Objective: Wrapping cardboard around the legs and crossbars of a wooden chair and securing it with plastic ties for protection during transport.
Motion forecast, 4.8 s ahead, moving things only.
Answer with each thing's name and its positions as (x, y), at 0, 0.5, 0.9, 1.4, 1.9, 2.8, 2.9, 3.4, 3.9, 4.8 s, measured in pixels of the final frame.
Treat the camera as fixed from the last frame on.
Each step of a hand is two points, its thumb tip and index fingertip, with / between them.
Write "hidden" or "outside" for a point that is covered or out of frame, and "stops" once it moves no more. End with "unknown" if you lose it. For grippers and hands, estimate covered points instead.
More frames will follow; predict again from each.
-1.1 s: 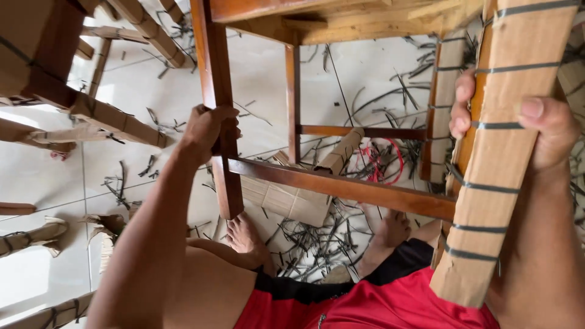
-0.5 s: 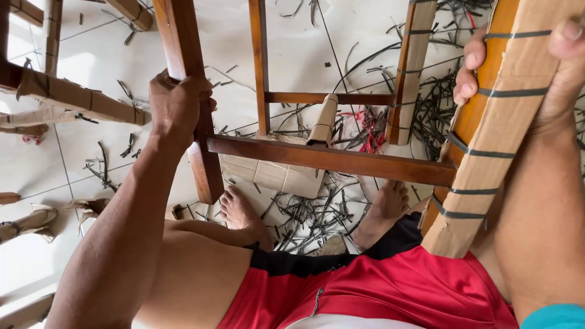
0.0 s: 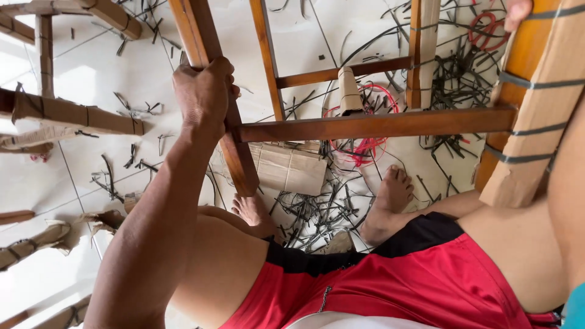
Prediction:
wooden chair, partly wrapped in cardboard: (343, 73) (345, 76) (349, 72) (363, 59) (345, 56) (328, 61) (326, 59) (344, 38) stops
creased rectangular cardboard sheet: (283, 168) (283, 168) (283, 168) (283, 168) (283, 168) (271, 160) (279, 177) (382, 102) (364, 96) (370, 101)
left hand: (226, 69)/(223, 69) (246, 66)/(231, 66) (237, 45)/(239, 63) (237, 42)/(233, 50) (223, 45)/(221, 47) (238, 53)/(225, 61) (236, 51)/(222, 56) (223, 34)/(215, 26) (383, 129)/(371, 58) (404, 136)/(398, 59)

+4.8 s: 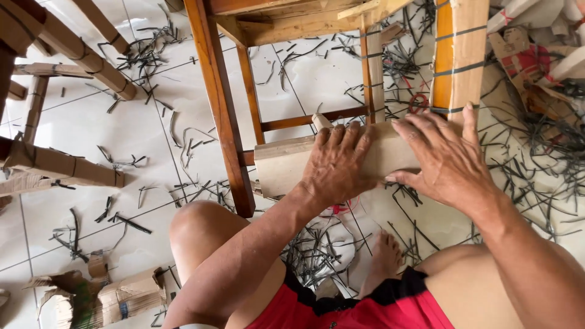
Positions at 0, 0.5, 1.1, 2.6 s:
creased rectangular cardboard sheet: (352, 157) (358, 127) (377, 126) (360, 160)
left hand: (381, 186)/(371, 126) (361, 161)/(351, 117) (352, 166)/(353, 114) (358, 172)/(333, 141)
right hand: (391, 178)/(400, 117) (456, 134)/(460, 116) (450, 155)/(438, 138) (379, 170)/(390, 122)

